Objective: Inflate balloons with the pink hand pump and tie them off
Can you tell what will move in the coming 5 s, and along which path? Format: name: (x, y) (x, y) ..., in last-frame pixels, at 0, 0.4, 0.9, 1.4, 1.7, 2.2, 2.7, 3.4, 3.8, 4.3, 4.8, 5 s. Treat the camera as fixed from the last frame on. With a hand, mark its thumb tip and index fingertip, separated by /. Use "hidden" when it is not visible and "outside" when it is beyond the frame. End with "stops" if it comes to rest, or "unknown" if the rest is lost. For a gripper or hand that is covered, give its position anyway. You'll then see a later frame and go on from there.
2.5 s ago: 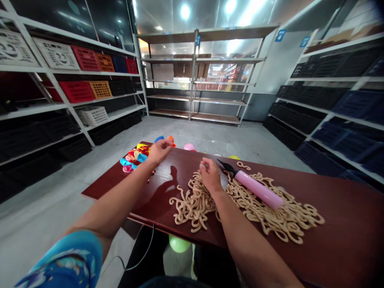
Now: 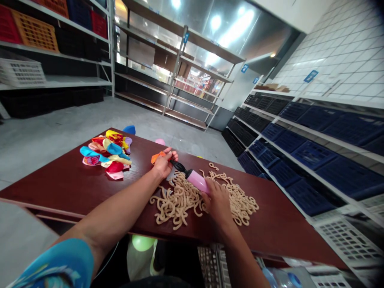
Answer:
orange balloon: (157, 158) (154, 157) (147, 155) (155, 146) (164, 129) (167, 96) (168, 114) (163, 122) (145, 85) (163, 110) (147, 66) (143, 63)
pink hand pump: (196, 179) (188, 172) (185, 169) (186, 167) (193, 166) (197, 167) (194, 165) (194, 166) (195, 164) stops
left hand: (172, 152)/(170, 149) (167, 149)/(167, 149) (156, 139)/(159, 154) (167, 132)/(172, 138) (175, 115)/(177, 134) (182, 101)/(181, 119) (184, 117)/(183, 133) (180, 125)/(181, 139) (169, 97)/(169, 113) (184, 118)/(182, 133) (176, 90)/(174, 108) (173, 85)/(171, 103)
right hand: (204, 192)/(205, 179) (195, 183)/(196, 169) (188, 179)/(193, 167) (185, 179)/(193, 166) (189, 177)/(195, 170) (190, 177)/(196, 171) (191, 175)/(197, 169) stops

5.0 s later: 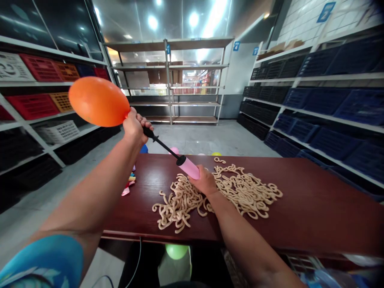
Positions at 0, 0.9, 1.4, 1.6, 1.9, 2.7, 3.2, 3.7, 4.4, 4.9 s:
orange balloon: (99, 102) (89, 93) (131, 130) (101, 107) (99, 108) (81, 97) (131, 139) (85, 108) (90, 113) (128, 137)
left hand: (134, 106)/(138, 120) (132, 103)/(133, 119) (160, 134)/(162, 146) (141, 115)/(142, 130) (137, 112)/(140, 126) (131, 110)/(132, 123) (161, 140)/(162, 151) (131, 115)/(132, 127) (137, 121)/(136, 133) (158, 138)/(161, 149)

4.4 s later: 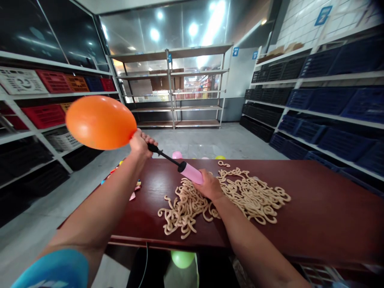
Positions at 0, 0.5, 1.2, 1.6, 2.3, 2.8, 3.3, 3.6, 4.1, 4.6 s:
orange balloon: (101, 122) (135, 144) (92, 114) (134, 137) (122, 126) (104, 113) (130, 139) (128, 128) (123, 130) (106, 116)
left hand: (143, 128)/(142, 139) (163, 144)/(165, 154) (138, 129)/(141, 128) (169, 150)/(168, 150) (161, 146)/(159, 144) (148, 139)/(145, 137) (165, 154)/(163, 152) (159, 151)/(156, 150) (158, 149)/(155, 148) (148, 141)/(145, 140)

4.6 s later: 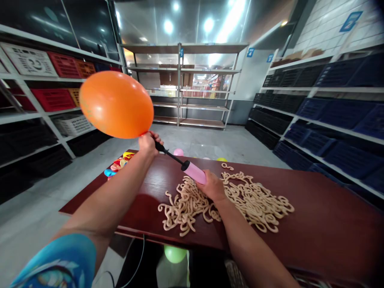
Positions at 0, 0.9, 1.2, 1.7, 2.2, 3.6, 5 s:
orange balloon: (116, 105) (117, 106) (108, 119) (130, 118) (121, 123) (135, 150) (182, 148)
pink hand pump: (192, 170) (191, 171) (192, 173) (190, 172) (190, 174) (217, 184) (216, 185)
left hand: (155, 135)/(152, 134) (156, 136)/(153, 136) (153, 138)/(150, 138) (165, 144)/(162, 144) (159, 144)/(157, 144) (178, 161)/(175, 161) (178, 167)/(176, 163)
right hand: (198, 181)/(202, 172) (197, 181)/(201, 173) (197, 183)/(202, 175) (196, 182)/(200, 174) (197, 184)/(201, 177) (191, 183)/(190, 170) (180, 170)/(180, 164)

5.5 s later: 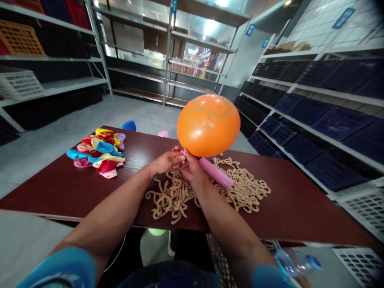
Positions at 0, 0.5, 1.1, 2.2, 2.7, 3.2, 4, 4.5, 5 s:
orange balloon: (208, 126) (173, 107) (170, 101) (184, 123) (190, 128) (194, 125) (183, 122) (199, 118) (170, 126)
short beige cord: hidden hidden (185, 166) (182, 156) (182, 153) (167, 143) (171, 148) (175, 151) (171, 150)
left hand: (185, 157)/(182, 161) (169, 147)/(165, 148) (162, 140)/(162, 142) (183, 152)/(185, 158) (176, 149)/(177, 152) (173, 148)/(171, 151) (178, 150)/(173, 151) (177, 150)/(172, 153) (171, 146)/(171, 155)

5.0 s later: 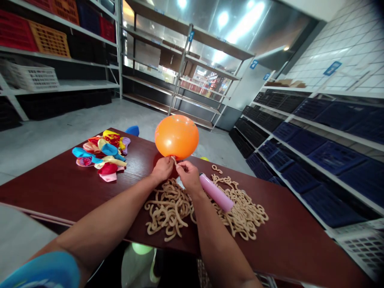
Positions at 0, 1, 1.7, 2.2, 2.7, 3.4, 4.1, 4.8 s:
orange balloon: (176, 138) (183, 141) (185, 139) (178, 133) (183, 139) (174, 142) (174, 131) (167, 145)
short beige cord: (175, 161) (181, 165) (181, 162) (179, 163) (184, 165) (185, 172) (172, 158) hidden
left hand: (174, 157)/(173, 166) (183, 162)/(182, 170) (184, 162)/(183, 169) (183, 159)/(181, 168) (186, 164)/(182, 171) (187, 176)/(182, 179) (175, 149)/(175, 155) (129, 156)/(130, 156)
right hand: (178, 166)/(177, 167) (182, 163)/(184, 167) (183, 162)/(184, 166) (182, 163)/(181, 160) (188, 161)/(188, 164) (192, 161)/(190, 164) (184, 164)/(184, 158) (183, 165)/(182, 160)

